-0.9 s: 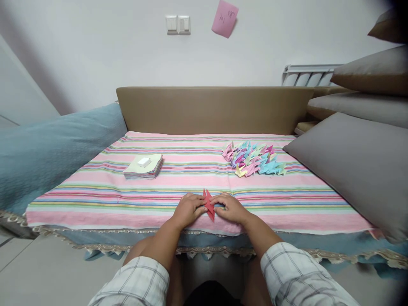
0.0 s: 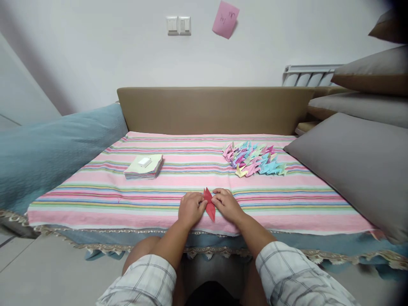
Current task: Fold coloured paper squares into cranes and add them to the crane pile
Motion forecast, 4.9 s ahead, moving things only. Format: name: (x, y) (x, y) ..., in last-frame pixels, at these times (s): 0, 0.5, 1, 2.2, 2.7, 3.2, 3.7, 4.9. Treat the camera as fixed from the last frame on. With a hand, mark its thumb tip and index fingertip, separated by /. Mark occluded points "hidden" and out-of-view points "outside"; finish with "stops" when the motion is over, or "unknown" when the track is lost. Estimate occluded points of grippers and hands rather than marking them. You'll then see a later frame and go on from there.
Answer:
left hand: (207, 201)/(206, 203) (206, 198)/(204, 202) (207, 199)/(203, 203) (205, 201)/(206, 193) (205, 200)/(203, 190) (203, 198)/(201, 193) (208, 198)/(206, 193) (202, 208)/(208, 206)
right hand: (213, 199)/(211, 201) (210, 197)/(211, 202) (210, 197)/(214, 202) (212, 199)/(210, 198) (212, 200)/(211, 193) (210, 198)/(209, 191) (211, 197)/(210, 191) (215, 205)/(208, 206)

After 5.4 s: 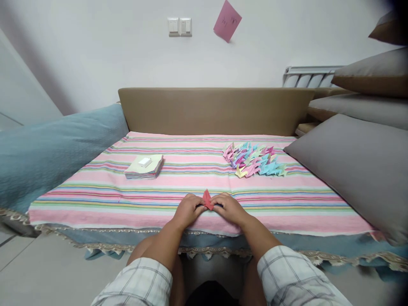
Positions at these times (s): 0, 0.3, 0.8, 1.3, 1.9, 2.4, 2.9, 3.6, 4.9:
left hand: (207, 208)/(208, 206) (207, 204)/(205, 207) (205, 201)/(203, 204) (206, 202)/(202, 205) (205, 202)/(202, 206) (204, 203)/(201, 200) (204, 203)/(204, 199) (205, 204)/(201, 194) (208, 204)/(203, 199)
right hand: (211, 208)/(208, 206) (211, 204)/(209, 204) (210, 201)/(211, 204) (211, 201)/(212, 202) (211, 201)/(212, 202) (210, 202)/(208, 199) (210, 201)/(208, 199) (210, 201)/(207, 197) (208, 200)/(209, 202)

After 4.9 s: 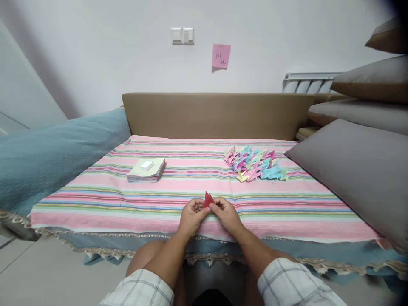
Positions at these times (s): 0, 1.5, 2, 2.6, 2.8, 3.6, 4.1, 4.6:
red origami paper crane: (208, 201) (210, 202) (210, 202) (210, 203) (209, 204) (209, 213) (209, 212) (206, 206)
right hand: (210, 204)/(211, 206) (212, 205)/(211, 205) (211, 204)/(209, 203) (209, 207)/(208, 205) (210, 207)/(209, 209) (209, 214)/(209, 215) (208, 212)/(209, 213) (211, 206)/(211, 209)

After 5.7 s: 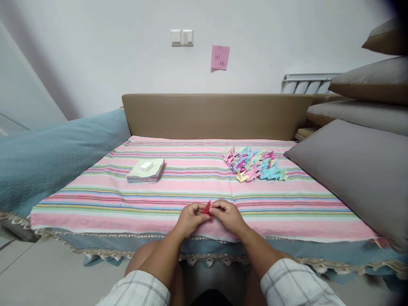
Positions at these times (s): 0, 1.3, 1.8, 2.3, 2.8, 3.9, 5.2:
left hand: (212, 217)/(209, 212) (215, 221)/(208, 215) (207, 207)/(205, 204) (205, 205)/(205, 213) (205, 207)/(206, 210) (210, 216)/(209, 218) (208, 210)/(208, 212)
right hand: (210, 209)/(211, 211) (212, 206)/(213, 212) (207, 212)/(210, 213) (204, 215)/(206, 217) (211, 207)/(209, 205) (212, 210)/(209, 206) (211, 211)/(208, 210)

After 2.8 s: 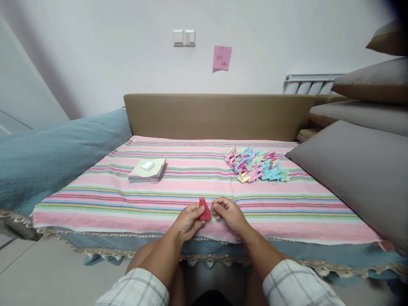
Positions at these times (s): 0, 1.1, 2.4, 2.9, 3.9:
red origami paper crane: (205, 210) (210, 217) (205, 211) (203, 210) (208, 202)
left hand: (207, 208)/(207, 210) (212, 216)/(210, 219) (210, 210)/(209, 213) (208, 208)/(207, 208) (206, 206)/(198, 203)

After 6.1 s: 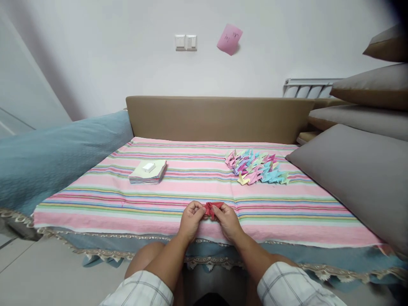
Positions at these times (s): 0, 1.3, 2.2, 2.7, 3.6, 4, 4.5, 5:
red origami paper crane: (211, 210) (210, 210) (211, 209) (209, 208) (209, 206) (210, 204) (211, 202) (212, 201)
left hand: (207, 207)/(202, 209) (207, 203)/(208, 209) (208, 203)/(208, 211) (205, 201)/(210, 206) (201, 198)/(203, 202) (201, 199)/(202, 204) (201, 200)/(199, 205) (209, 208)/(209, 212)
right hand: (213, 205)/(211, 208) (213, 202)/(210, 211) (213, 201)/(212, 209) (214, 200)/(212, 207) (220, 198)/(218, 202) (222, 197)/(223, 200) (225, 195)/(223, 198) (216, 201)/(214, 200)

